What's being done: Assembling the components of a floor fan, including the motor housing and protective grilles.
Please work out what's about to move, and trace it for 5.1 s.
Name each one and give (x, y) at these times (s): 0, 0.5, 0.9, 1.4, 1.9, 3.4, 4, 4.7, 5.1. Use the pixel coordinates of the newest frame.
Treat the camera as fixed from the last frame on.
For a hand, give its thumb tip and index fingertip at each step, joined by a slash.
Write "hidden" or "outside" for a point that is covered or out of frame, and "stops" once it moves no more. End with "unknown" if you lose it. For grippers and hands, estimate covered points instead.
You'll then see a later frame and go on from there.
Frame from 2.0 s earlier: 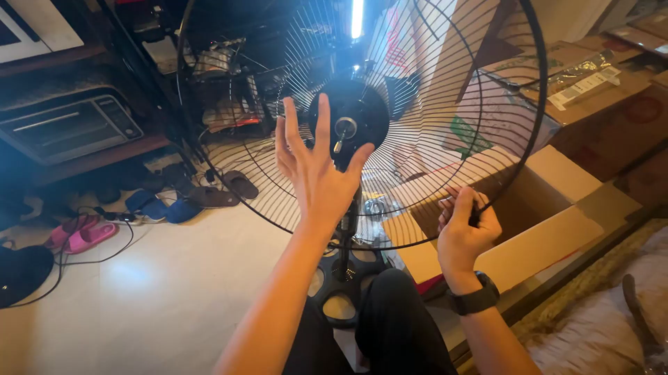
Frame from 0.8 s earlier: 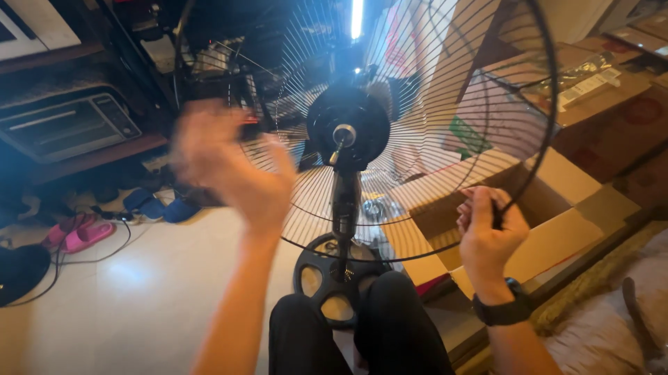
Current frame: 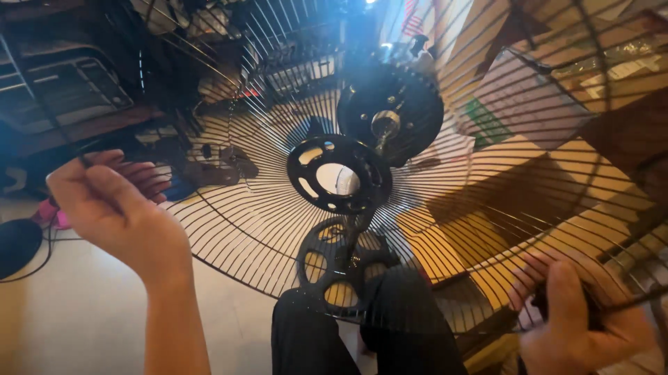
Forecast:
round black wire fan grille: (338, 175) (378, 160) (378, 157) (370, 149) (375, 130) (365, 115) (361, 117) (356, 115) (356, 115)
black plastic locking nut: (553, 302) (580, 284) (572, 273) (571, 258) (568, 224) (644, 231) (399, 172) (354, 153) (343, 156)
left hand: (96, 168)/(112, 167) (105, 160)/(118, 153) (112, 150)/(126, 148) (133, 150)/(145, 143) (162, 135)/(171, 128) (366, 158)/(332, 97) (351, 170)/(335, 105) (348, 161)/(336, 140) (319, 158)/(319, 141)
right hand: (566, 261)/(544, 263) (595, 246)/(576, 248) (583, 237)/(568, 243) (580, 218)/(565, 218) (569, 192)/(557, 193) (629, 197)/(622, 195) (370, 184)/(396, 117) (343, 168)/(355, 112) (336, 179)/(333, 127)

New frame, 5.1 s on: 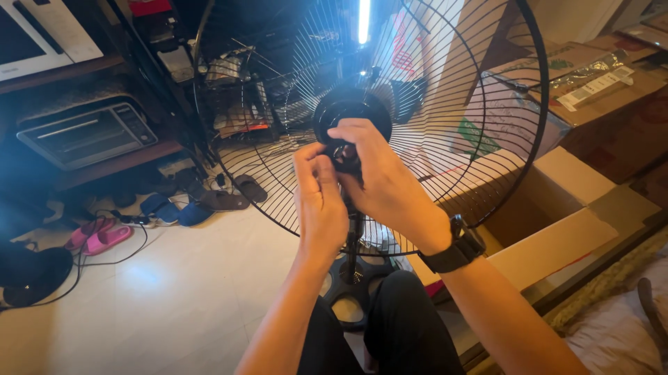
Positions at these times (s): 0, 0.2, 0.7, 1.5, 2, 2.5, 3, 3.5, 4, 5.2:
black plastic locking nut: (345, 155) (347, 153) (347, 135) stops
left hand: (327, 159)/(327, 147) (323, 153)/(325, 149) (334, 133)/(328, 132) (362, 136)/(332, 119) (359, 148)/(352, 122) (366, 138)/(345, 115) (362, 148)/(344, 117) (359, 133)/(331, 114) (359, 151)/(349, 122) (363, 147)/(327, 120)
right hand: (341, 173)/(337, 130) (340, 167)/(334, 130) (355, 157)/(357, 118) (360, 152)/(368, 104) (356, 148)/(367, 104) (358, 149)/(368, 102) (355, 147)/(368, 102) (358, 147)/(368, 103) (356, 149)/(365, 104) (353, 162)/(364, 111)

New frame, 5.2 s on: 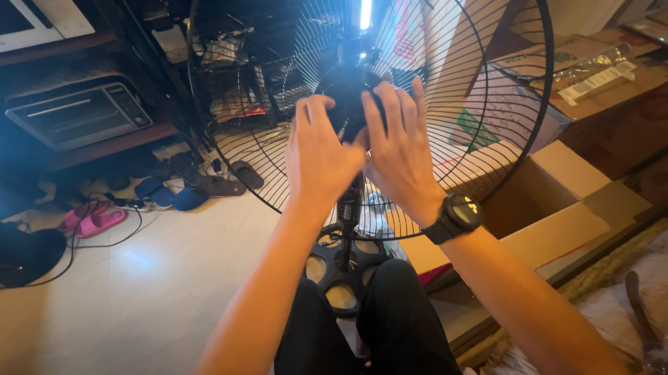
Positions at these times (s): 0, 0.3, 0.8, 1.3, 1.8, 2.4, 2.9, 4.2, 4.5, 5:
left hand: (363, 131)/(326, 102) (448, 194)/(425, 176) (488, 213)/(442, 191) (479, 216)/(441, 198) (358, 129)/(344, 129) (348, 114)/(322, 118) (490, 229)/(452, 191) (337, 96)/(314, 109) (362, 113)/(343, 123) (359, 129)/(327, 94)
right hand: (352, 148)/(365, 93) (355, 140)/(362, 99) (351, 146)/(366, 101) (350, 143)/(366, 97) (362, 133)/(371, 114) (355, 153)/(364, 111) (354, 156)/(366, 111) (355, 149)/(370, 122) (358, 147)/(371, 118) (361, 144)/(372, 90)

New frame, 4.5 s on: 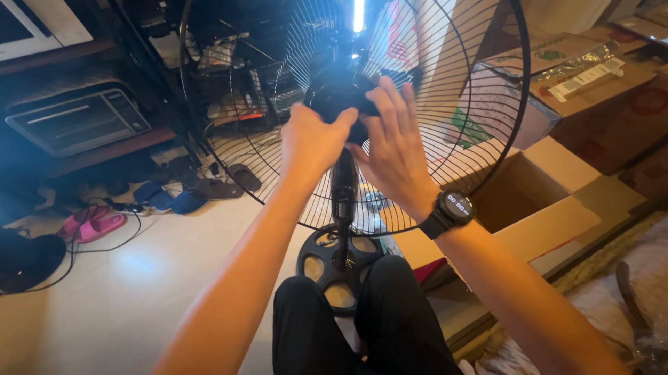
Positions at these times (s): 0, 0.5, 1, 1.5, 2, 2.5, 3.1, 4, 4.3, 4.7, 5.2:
left hand: (352, 113)/(334, 123) (351, 129)/(318, 95) (340, 97)/(296, 96) (349, 100)/(328, 117) (490, 218)/(435, 188) (471, 207)/(434, 189) (342, 105)/(292, 94) (349, 126)/(319, 98) (328, 128)/(334, 102) (342, 97)/(297, 103) (343, 97)/(334, 111)
right hand: (350, 146)/(362, 118) (353, 144)/(362, 91) (348, 147)/(360, 91) (349, 146)/(359, 96) (356, 142)/(355, 102) (358, 144)/(355, 106) (350, 148)/(355, 119) (345, 142)/(367, 88) (343, 153)/(362, 89) (346, 151)/(358, 95) (349, 156)/(360, 72)

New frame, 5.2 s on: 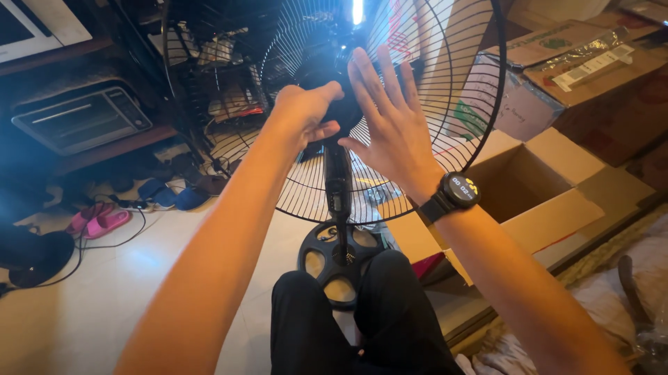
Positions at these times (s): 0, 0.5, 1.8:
left hand: (339, 88)/(331, 103) (343, 118)/(308, 78) (347, 90)/(332, 104)

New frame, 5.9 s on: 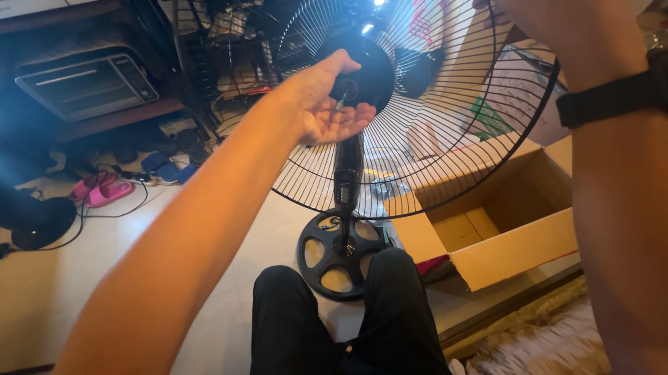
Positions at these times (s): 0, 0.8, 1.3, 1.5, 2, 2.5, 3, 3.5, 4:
left hand: (360, 63)/(358, 98) (344, 118)/(331, 85) (370, 113)/(327, 107) (369, 114)/(331, 105) (365, 120)/(330, 100) (355, 116)/(322, 93) (354, 119)/(323, 95) (355, 118)/(318, 95) (360, 119)/(322, 93)

